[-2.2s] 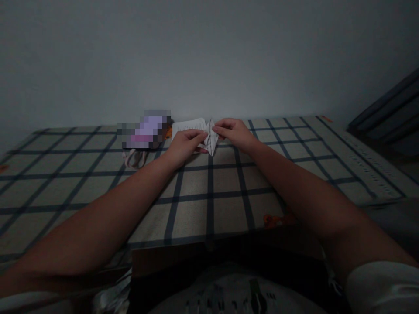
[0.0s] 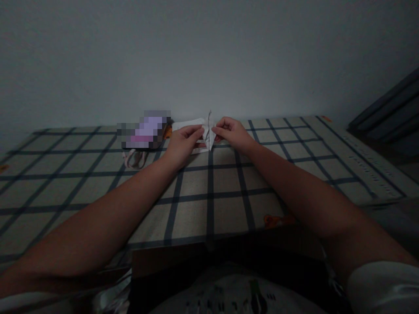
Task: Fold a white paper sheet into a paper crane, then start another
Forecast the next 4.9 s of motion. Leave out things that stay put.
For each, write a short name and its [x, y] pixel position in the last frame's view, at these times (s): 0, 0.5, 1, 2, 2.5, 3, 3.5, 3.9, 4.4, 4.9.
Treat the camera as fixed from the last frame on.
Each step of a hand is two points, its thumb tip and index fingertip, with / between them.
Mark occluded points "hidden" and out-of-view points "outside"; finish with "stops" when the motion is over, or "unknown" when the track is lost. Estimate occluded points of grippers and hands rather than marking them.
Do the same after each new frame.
folded white paper crane: [209, 134] [212, 133] [212, 133] [214, 130] [214, 129] [211, 137] [208, 138] [210, 144] stops
left hand: [206, 129]/[208, 129] [208, 134]/[207, 122] [210, 135]/[207, 121] [213, 136]/[215, 139] [214, 142]/[214, 137] [209, 133]/[204, 121] [209, 136]/[200, 120] [213, 143]/[206, 123] [213, 137]/[208, 141] [211, 138]/[207, 139]
right hand: [209, 128]/[216, 130] [208, 128]/[216, 131] [207, 128]/[218, 131] [208, 125]/[221, 130] [211, 122]/[222, 128] [208, 135]/[212, 134] [208, 133]/[211, 122] [208, 132]/[212, 135] stops

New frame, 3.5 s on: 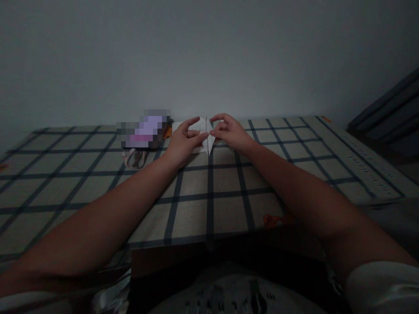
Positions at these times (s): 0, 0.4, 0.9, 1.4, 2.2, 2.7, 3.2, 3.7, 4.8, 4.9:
folded white paper crane: [208, 138] [210, 144] [209, 144] [209, 141] [206, 137] [204, 130] [202, 130] [200, 131] [205, 129] [204, 131]
left hand: [209, 136]/[200, 120] [213, 143]/[206, 123] [213, 136]/[208, 141] [211, 138]/[207, 139] [209, 132]/[204, 134] [209, 133]/[203, 139] [206, 128]/[202, 136] [206, 128]/[202, 131] [204, 126]/[200, 137] [201, 123]/[198, 133]
right hand: [208, 133]/[211, 122] [208, 131]/[212, 135] [209, 126]/[213, 132] [209, 123]/[213, 132] [207, 134]/[212, 138] [207, 133]/[212, 139] [205, 138]/[212, 144] [205, 141]/[211, 146] stops

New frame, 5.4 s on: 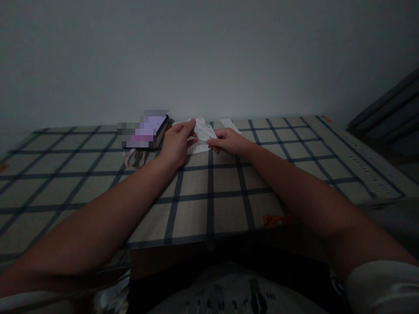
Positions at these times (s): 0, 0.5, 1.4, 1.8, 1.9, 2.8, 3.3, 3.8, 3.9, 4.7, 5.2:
folded white paper crane: [204, 131] [206, 126] [198, 120] [196, 117] [198, 119] [207, 125] [205, 130] [205, 133] stops
left hand: [198, 120]/[196, 130] [210, 132]/[204, 141] [201, 125]/[196, 134] [204, 124]/[201, 133] [204, 124]/[200, 134] [206, 128]/[204, 136] [203, 132]/[202, 132] [205, 134]/[204, 138] [205, 135]/[204, 139] [210, 139]/[208, 141] [212, 138]/[210, 139]
right hand: [207, 143]/[211, 147] [208, 137]/[211, 141] [209, 133]/[211, 137] [206, 132]/[212, 137] [206, 128]/[211, 135] [209, 129]/[216, 134] [211, 134]/[210, 118] [211, 138]/[207, 131] [211, 138]/[207, 132] [210, 135]/[210, 137] [211, 135]/[212, 135]

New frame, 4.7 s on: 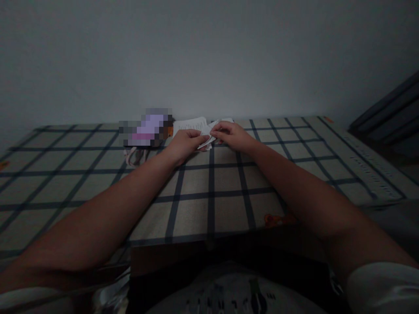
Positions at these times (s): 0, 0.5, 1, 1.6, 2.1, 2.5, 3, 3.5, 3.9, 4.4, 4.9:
folded white paper crane: [208, 133] [209, 133] [209, 133] [207, 129] [208, 130] [211, 130] [212, 128] [212, 127] stops
right hand: [211, 135]/[211, 136] [212, 134]/[213, 134] [211, 133]/[213, 132] [211, 126]/[214, 122] [209, 129]/[212, 133] [210, 128]/[217, 133] [209, 128]/[216, 136] [210, 128]/[215, 135] [210, 129]/[216, 136] [211, 128]/[217, 136] [211, 126]/[217, 135]

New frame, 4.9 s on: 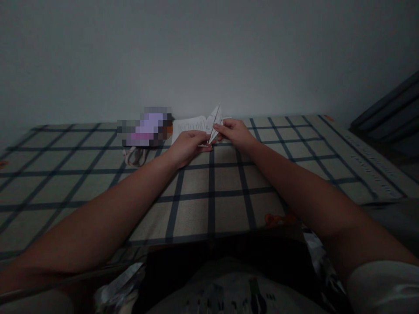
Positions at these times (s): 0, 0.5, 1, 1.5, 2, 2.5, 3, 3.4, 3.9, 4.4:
folded white paper crane: [214, 124] [214, 125] [215, 124] [213, 124] [215, 124] [210, 137] [211, 142] stops
left hand: [213, 136]/[212, 140] [213, 140]/[211, 146] [216, 144]/[213, 144] [214, 140]/[210, 145] [216, 145]/[215, 142] [212, 134]/[208, 137] stops
right hand: [211, 125]/[217, 134] [210, 126]/[217, 134] [211, 125]/[217, 133] [209, 127]/[218, 135] [211, 126]/[218, 134] [207, 140]/[217, 144] [211, 134]/[217, 139] [211, 132]/[218, 139] stops

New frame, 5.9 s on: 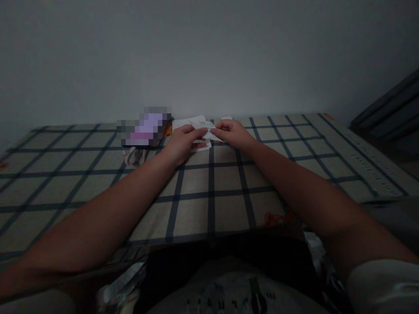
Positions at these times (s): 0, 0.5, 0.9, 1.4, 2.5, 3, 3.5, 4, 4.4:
right hand: [209, 131]/[215, 133] [207, 141]/[207, 135] [207, 141]/[208, 136] [208, 139]/[208, 137] [210, 133]/[210, 128] [212, 130]/[211, 129] [211, 131]/[212, 129] [209, 130]/[215, 123] [209, 136]/[215, 125]

